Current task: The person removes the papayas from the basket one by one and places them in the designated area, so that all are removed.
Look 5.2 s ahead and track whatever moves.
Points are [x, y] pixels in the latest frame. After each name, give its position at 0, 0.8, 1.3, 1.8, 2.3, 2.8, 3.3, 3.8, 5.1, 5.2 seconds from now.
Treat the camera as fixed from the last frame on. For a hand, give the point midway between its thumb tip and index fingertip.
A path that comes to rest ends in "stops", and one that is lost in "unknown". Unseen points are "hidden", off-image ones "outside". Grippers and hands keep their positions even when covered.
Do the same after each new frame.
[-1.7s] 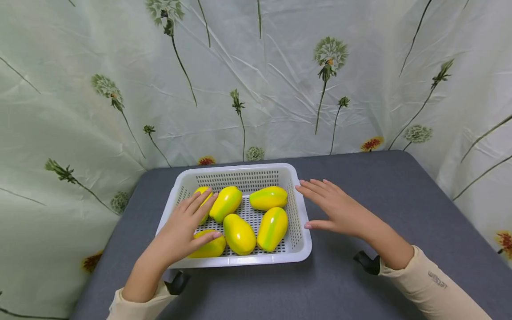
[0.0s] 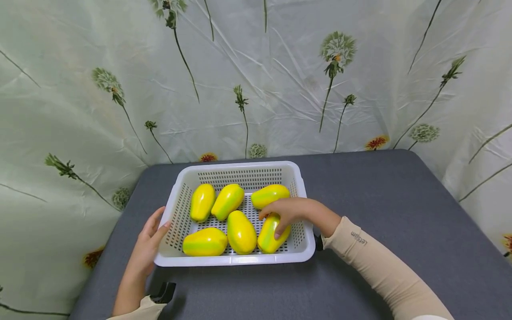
yellow papaya: [273, 234] [272, 226] [280, 208] [311, 181] [329, 182] [324, 195] [320, 198] [322, 190] [319, 187] [319, 187]
right hand: [265, 231] [267, 223] [277, 207] [311, 180] [331, 178] [323, 191] [319, 192] [317, 188] [262, 191] [261, 193]

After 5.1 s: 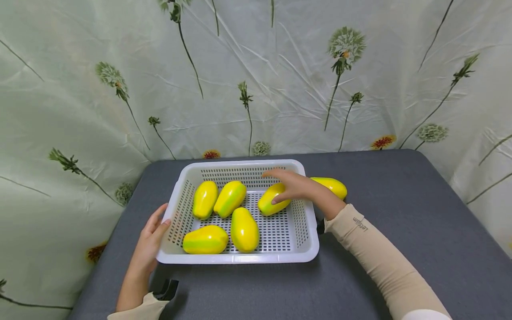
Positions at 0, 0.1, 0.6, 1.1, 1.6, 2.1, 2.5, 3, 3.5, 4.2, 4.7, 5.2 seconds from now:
yellow papaya: [274, 199] [273, 199] [265, 205] [264, 205] [261, 198] [271, 192] [285, 186] [307, 184] [329, 194] [330, 214] stops
right hand: [265, 190] [265, 191] [264, 202] [264, 203] [262, 198] [273, 191] [291, 186] [314, 186] [337, 197] [331, 216] [330, 213] [333, 202]

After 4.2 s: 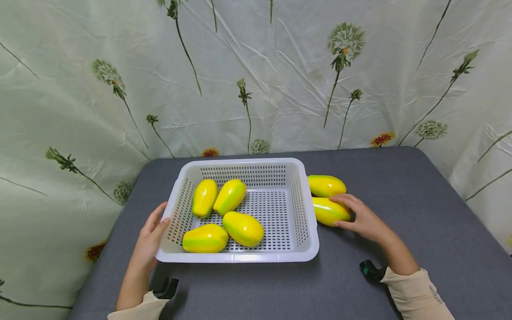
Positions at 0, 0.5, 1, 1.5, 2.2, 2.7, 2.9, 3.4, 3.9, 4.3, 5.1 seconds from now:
yellow papaya: [243, 228] [243, 228] [243, 228] [243, 228] [243, 228] [243, 228] [243, 228] [243, 228] [243, 228] [243, 229] [244, 216]
right hand: [331, 213] [330, 211] [333, 199] [318, 179] [266, 177] [238, 193] [233, 200] [234, 216] [237, 223] [240, 227] [243, 213]

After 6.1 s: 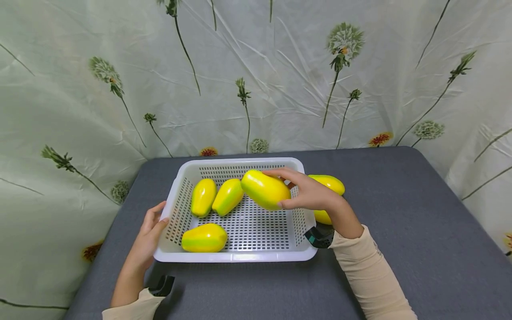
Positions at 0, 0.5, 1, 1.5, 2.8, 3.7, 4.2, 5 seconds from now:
yellow papaya: [266, 190] [293, 193] [317, 205] [338, 219] [332, 237] [329, 242] stops
right hand: [268, 189] [298, 194] [322, 206] [343, 221] [332, 236] [323, 201] [286, 183] [232, 179]

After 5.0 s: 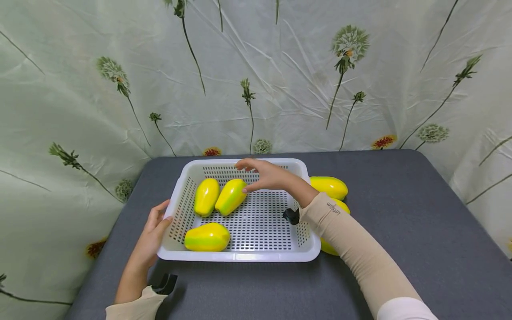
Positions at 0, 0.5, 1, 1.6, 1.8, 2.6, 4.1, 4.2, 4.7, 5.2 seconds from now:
yellow papaya: [231, 196] [231, 197] [232, 199] [234, 199] [232, 194] [236, 179] [286, 169] [290, 170] [315, 173] [348, 181]
right hand: [236, 179] [231, 188] [232, 193] [232, 194] [231, 190] [238, 175] [292, 166] [297, 167] [324, 172] [357, 181]

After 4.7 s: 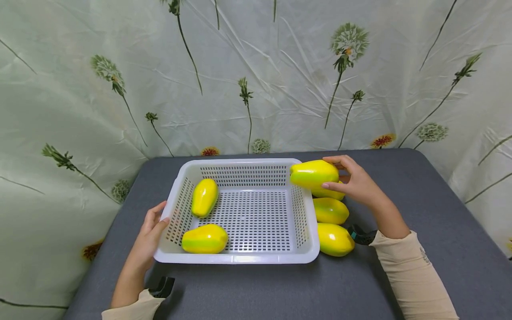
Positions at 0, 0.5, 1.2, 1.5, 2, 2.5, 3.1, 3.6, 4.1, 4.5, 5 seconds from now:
yellow papaya: [314, 174] [347, 182] [370, 194] [367, 198] stops
right hand: [323, 172] [357, 181] [381, 193] [377, 196] [376, 196] [379, 191] [365, 177] [327, 165] [272, 169] [235, 186] [215, 205]

